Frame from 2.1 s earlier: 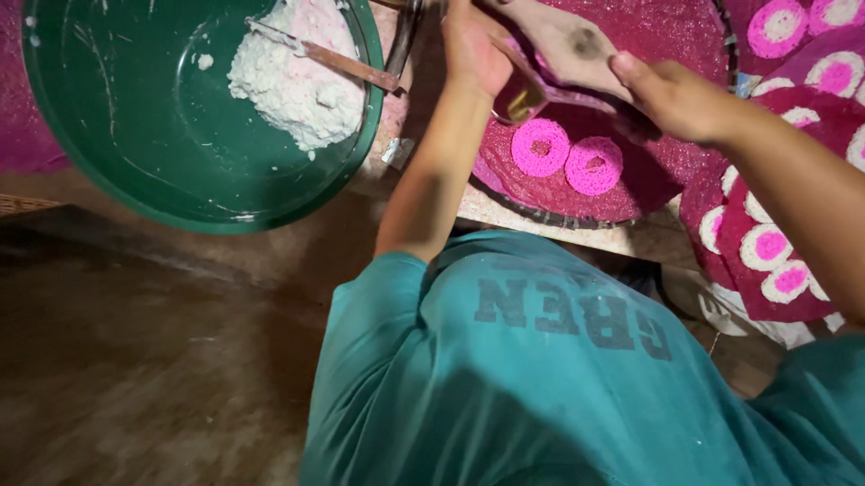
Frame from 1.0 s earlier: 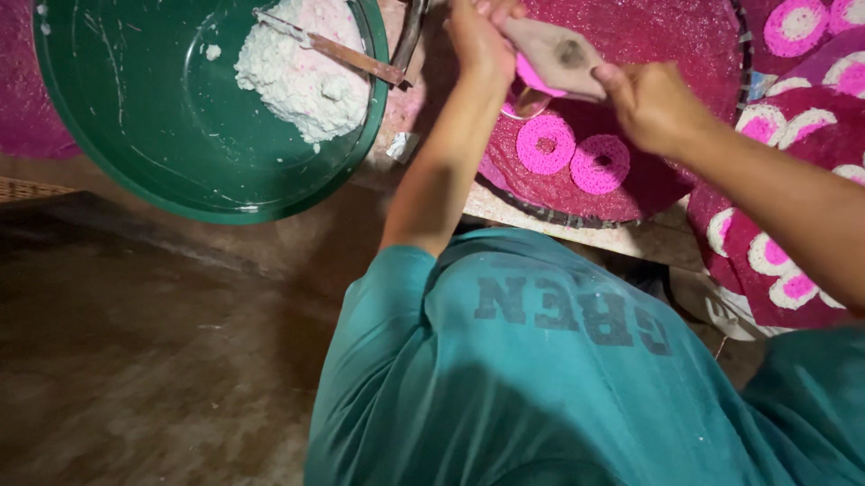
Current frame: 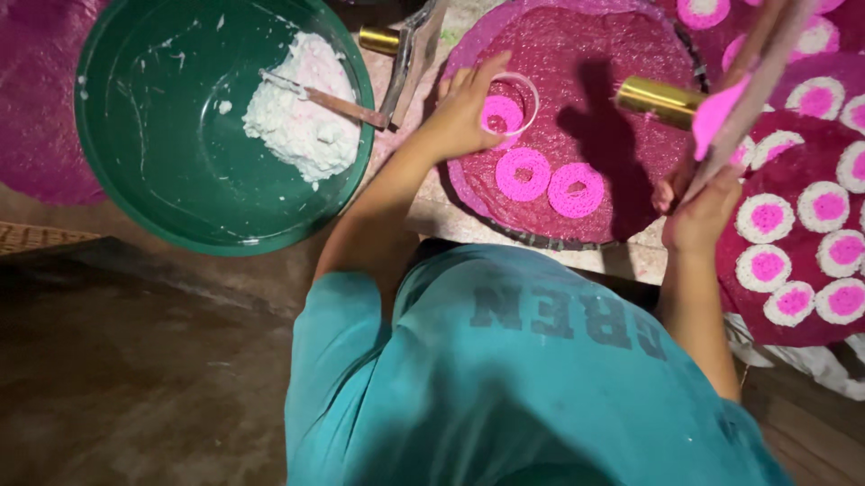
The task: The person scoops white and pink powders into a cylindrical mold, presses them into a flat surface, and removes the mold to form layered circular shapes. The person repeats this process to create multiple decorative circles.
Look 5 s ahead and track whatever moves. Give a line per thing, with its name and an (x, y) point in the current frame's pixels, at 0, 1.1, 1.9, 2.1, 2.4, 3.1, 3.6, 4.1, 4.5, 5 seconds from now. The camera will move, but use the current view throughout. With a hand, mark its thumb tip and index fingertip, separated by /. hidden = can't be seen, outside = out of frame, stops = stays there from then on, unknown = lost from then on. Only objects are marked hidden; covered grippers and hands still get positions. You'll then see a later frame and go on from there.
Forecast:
wooden lever press with brass cylinder and pink dough: (719, 115) (386, 294) outside outside outside outside outside outside outside outside
thin white ring mold: (510, 104) (461, 69) stops
left hand: (506, 142)/(509, 50) (382, 289)/(405, 254) outside outside outside outside outside outside outside outside
right hand: (748, 166)/(694, 161) (458, 288)/(478, 262) outside outside outside outside outside outside outside outside

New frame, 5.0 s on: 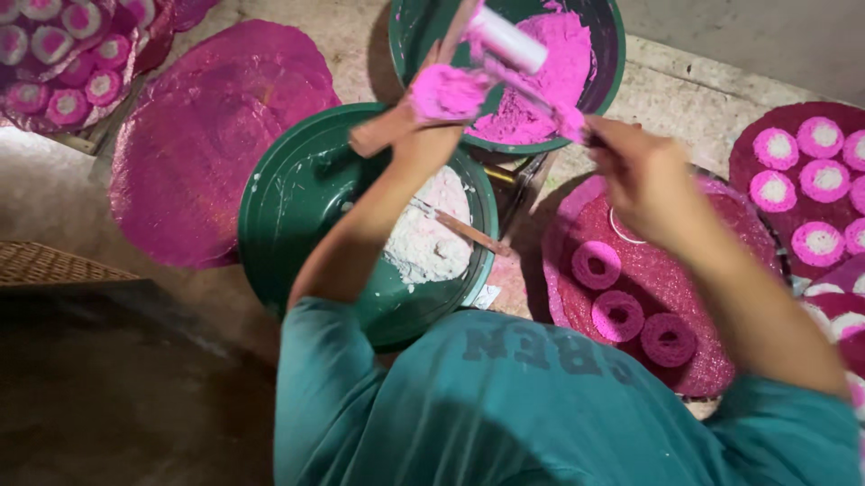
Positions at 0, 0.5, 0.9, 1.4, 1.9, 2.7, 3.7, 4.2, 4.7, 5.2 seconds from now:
wooden lever press with brass cylinder and pink dough: (449, 94) (470, 92) (474, 100) (499, 133) (467, 147) (482, 89) (469, 135) (414, 91) (503, 147) (585, 232)
wooden-handled spatula coated in pink dough: (570, 124) (547, 139) (549, 146) (591, 131) (594, 153) (546, 178) (568, 146) (577, 102) (606, 92) (606, 92)
left hand: (480, 107)/(449, 49) (474, 89)/(461, 33) (476, 97)/(468, 33) (495, 131)/(471, 62) (492, 154)/(492, 114) (494, 109)/(503, 61) (488, 141)/(483, 89) (426, 97)/(425, 83) (497, 196)/(509, 188) (589, 259)/(592, 220)
right hand: (592, 158)/(575, 121) (549, 154)/(548, 125) (555, 171)/(549, 140) (613, 144)/(598, 126) (640, 167)/(617, 140) (571, 191)/(561, 155) (605, 164)/(590, 139) (589, 122)/(577, 97) (591, 69)/(601, 20) (691, 255)/(726, 217)

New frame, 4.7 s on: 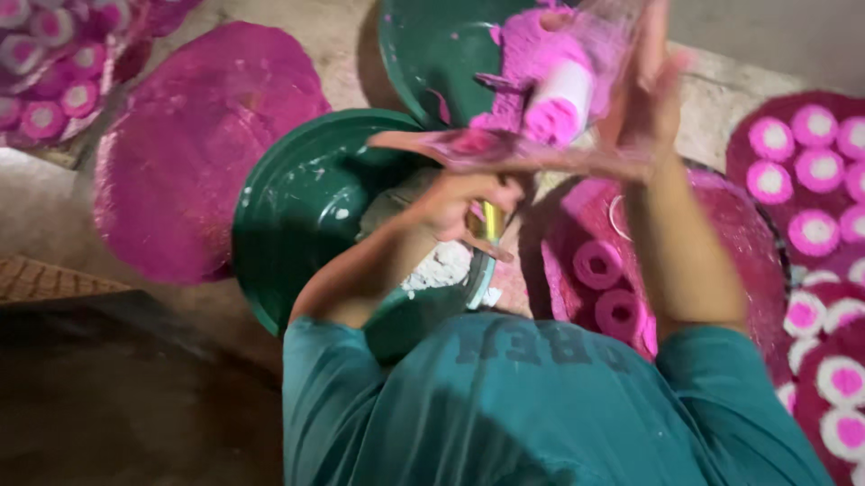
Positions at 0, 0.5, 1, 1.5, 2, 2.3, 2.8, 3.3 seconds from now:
wooden lever press with brass cylinder and pink dough: (507, 146) (592, 234) (654, 261) (863, 323) (811, 279) (786, 270) (755, 271) (737, 264)
thin white ring mold: (632, 217) (632, 217) (632, 217) (632, 217) (632, 217) (661, 262) (651, 255) (648, 259)
round woven tray lined with magenta mesh: (662, 270) (662, 270) (662, 270) (671, 249) (688, 254) (677, 247) stops
left hand: (500, 195)/(512, 187) (595, 261)/(598, 220) (628, 281)/(638, 253) (605, 190)/(591, 154) (586, 282)/(551, 249) (604, 289)/(607, 280) (615, 285)/(617, 280) (622, 292)/(621, 287)
right hand: (598, 66)/(609, 14) (700, 260)/(740, 223) (716, 318)/(698, 252) (820, 405)/(805, 349) (798, 369)/(767, 312) (774, 362)/(751, 298) (761, 355)/(732, 299) (751, 353)/(723, 297)

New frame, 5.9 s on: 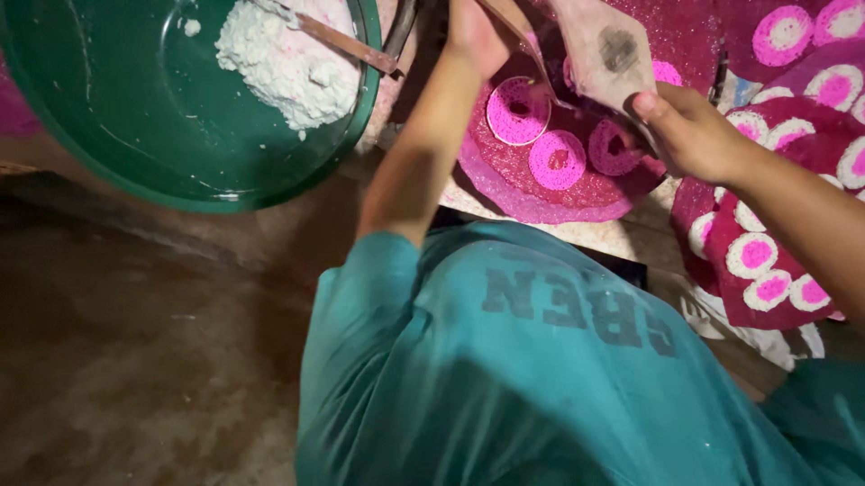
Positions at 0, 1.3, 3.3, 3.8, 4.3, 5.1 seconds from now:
wooden lever press with brass cylinder and pink dough: (588, 54) (718, 112) (560, 72) (545, 66) (577, 47) (686, 72)
thin white ring mold: (519, 111) (524, 72) (524, 105) (524, 105) (524, 105) (520, 115)
right hand: (640, 96)/(632, 129) (742, 191)/(680, 148) (612, 92)/(628, 132) (589, 89)/(600, 128) (626, 71)/(637, 110) (724, 114)/(662, 126)

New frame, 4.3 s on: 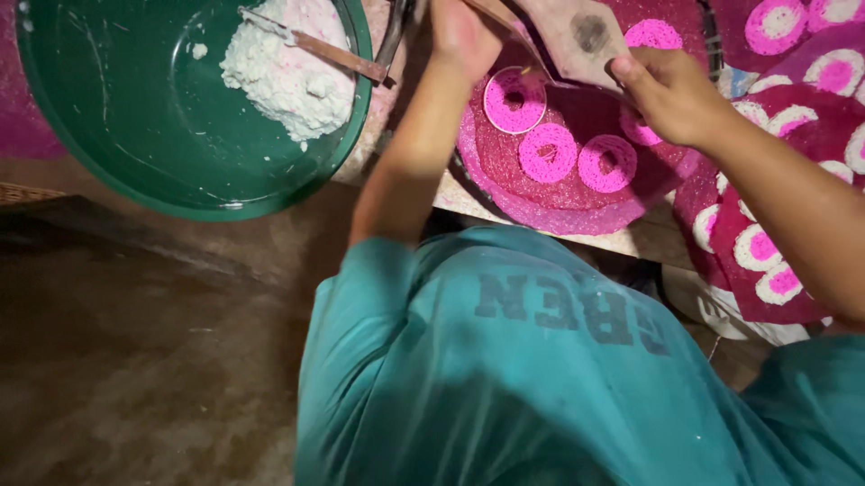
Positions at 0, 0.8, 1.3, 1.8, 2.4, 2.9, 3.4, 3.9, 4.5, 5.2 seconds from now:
wooden lever press with brass cylinder and pink dough: (568, 40) (680, 57) (792, 149) (586, 239) (366, 289) outside outside outside outside outside
thin white ring mold: (515, 100) (514, 112) (577, 103) stops
left hand: outside (512, 152)/(519, 47) (560, 141)/(606, 37) (590, 269)/(626, 236) (309, 294)/(335, 253) outside outside outside outside outside
right hand: (616, 61)/(631, 99) (721, 98)/(660, 114) (796, 226)/(725, 202) (620, 309)/(667, 241) (514, 326)/(520, 278) outside outside outside outside outside

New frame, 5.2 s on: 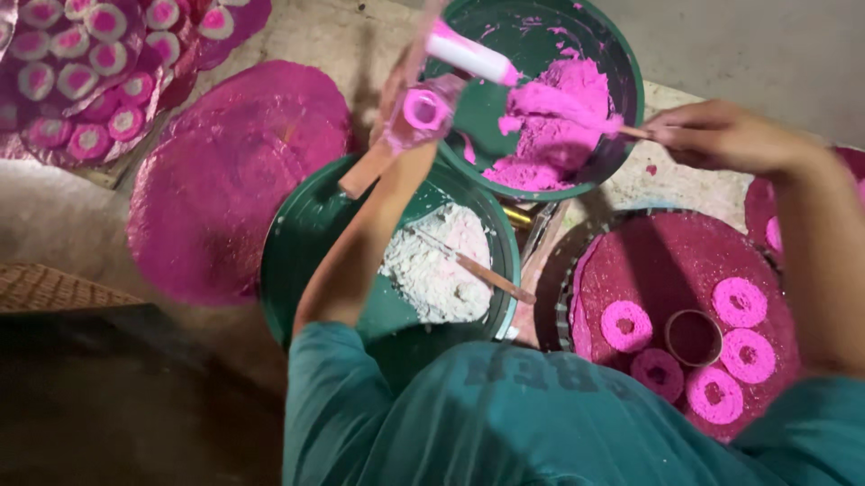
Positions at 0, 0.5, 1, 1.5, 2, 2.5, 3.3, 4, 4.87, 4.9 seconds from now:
wooden lever press with brass cylinder and pink dough: (424, 109) (504, 194) (487, 212) (480, 221) (466, 221) (449, 221) (409, 172) (347, 159) (613, 331) (623, 335)
wooden-handled spatula coated in pink dough: (611, 126) (595, 193) (579, 232) (569, 245) (541, 218) (545, 206) (480, 222) (576, 138) hidden hidden
left hand: (450, 100)/(446, 72) (524, 205)/(528, 182) (504, 222)/(506, 189) (488, 218)/(487, 167) (483, 225)/(484, 185) (456, 232)/(447, 172) (427, 160)/(404, 119) (381, 170)/(367, 149) (607, 340)/(619, 309) (612, 346)/(627, 316)
right hand: (663, 141)/(643, 143) (578, 216)/(564, 197) (549, 238)/(537, 218) (535, 247)/(535, 236) (576, 237)/(562, 220) (639, 229)/(608, 207) (511, 250)/(490, 215) (594, 149)/(582, 141) (693, 389)/(693, 351) (689, 395)/(689, 366)

